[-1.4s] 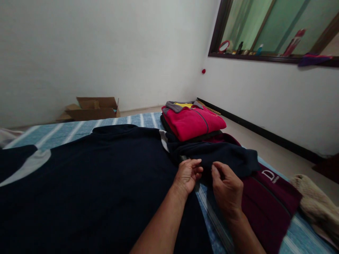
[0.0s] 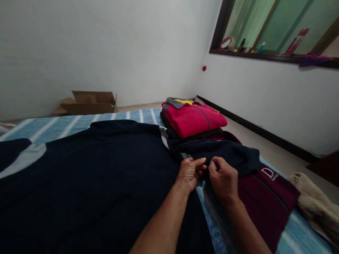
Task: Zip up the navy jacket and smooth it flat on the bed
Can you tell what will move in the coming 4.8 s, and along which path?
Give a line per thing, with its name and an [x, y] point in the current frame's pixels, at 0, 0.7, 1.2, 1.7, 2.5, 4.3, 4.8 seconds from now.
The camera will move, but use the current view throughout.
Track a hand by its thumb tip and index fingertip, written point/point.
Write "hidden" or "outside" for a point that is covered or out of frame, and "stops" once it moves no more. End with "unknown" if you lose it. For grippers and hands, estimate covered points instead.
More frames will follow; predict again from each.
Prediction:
right hand: [214, 162]/[210, 164] [212, 162]/[209, 164] [213, 163]/[209, 164] [212, 163]/[208, 166] [210, 163]/[209, 168] [269, 138]/[270, 136] [219, 143]/[217, 149]

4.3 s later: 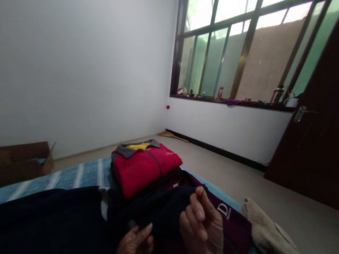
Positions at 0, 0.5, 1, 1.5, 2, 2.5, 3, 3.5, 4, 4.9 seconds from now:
navy jacket: [56, 229] [56, 229] [56, 229] outside outside outside stops
right hand: [200, 193]/[198, 193] [162, 209]/[163, 217] [123, 243]/outside [200, 196]/[199, 187] [200, 193]/[197, 189] [214, 190]/[212, 189] outside outside outside [193, 241]/[196, 253]

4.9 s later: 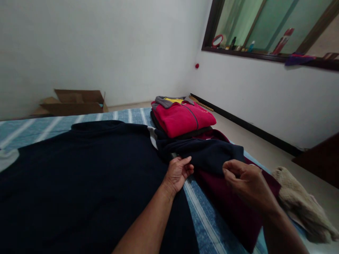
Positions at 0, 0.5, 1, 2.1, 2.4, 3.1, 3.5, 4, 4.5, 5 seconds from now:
navy jacket: [79, 192] [79, 192] [53, 211] [58, 209] [58, 209] [56, 210] [59, 209] [67, 208] [64, 210] [67, 209]
left hand: [192, 158]/[186, 159] [188, 155]/[187, 157] [177, 152]/[179, 157] [168, 151]/[171, 148] [169, 150]/[172, 149] [169, 150]/[172, 150] [166, 150]/[169, 150] [160, 153]/[157, 147] [163, 152]/[162, 151] [162, 153]/[163, 151]
right hand: [225, 171]/[226, 179] [182, 150]/[179, 154] [178, 148]/[175, 151] [174, 150]/[172, 153] [173, 150]/[171, 152] [175, 148]/[174, 151] [176, 145]/[177, 147] [171, 142]/[170, 143] [168, 150]/[167, 153] [165, 152]/[163, 154]

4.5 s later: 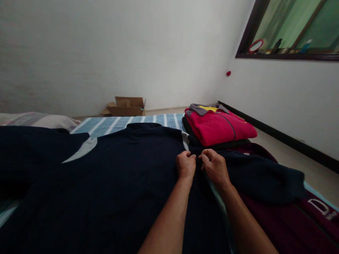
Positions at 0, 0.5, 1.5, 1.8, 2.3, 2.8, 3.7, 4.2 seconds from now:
left hand: [194, 155]/[194, 155] [194, 156]/[196, 155] [194, 158]/[197, 154] [195, 157]/[196, 152] [193, 153]/[193, 151] [169, 142]/[189, 140] [160, 142]/[180, 137] [160, 141]/[184, 135]
right hand: [203, 155]/[201, 157] [198, 156]/[196, 158] [198, 155]/[196, 158] [200, 154]/[198, 156] [199, 157]/[200, 160] [187, 165]/[187, 170] [183, 174]/[178, 177] [184, 169]/[180, 167]

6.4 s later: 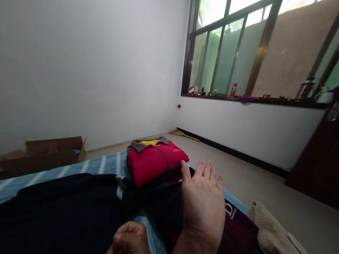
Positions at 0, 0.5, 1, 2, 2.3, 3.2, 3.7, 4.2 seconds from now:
navy jacket: [66, 222] [66, 222] outside outside outside outside outside outside

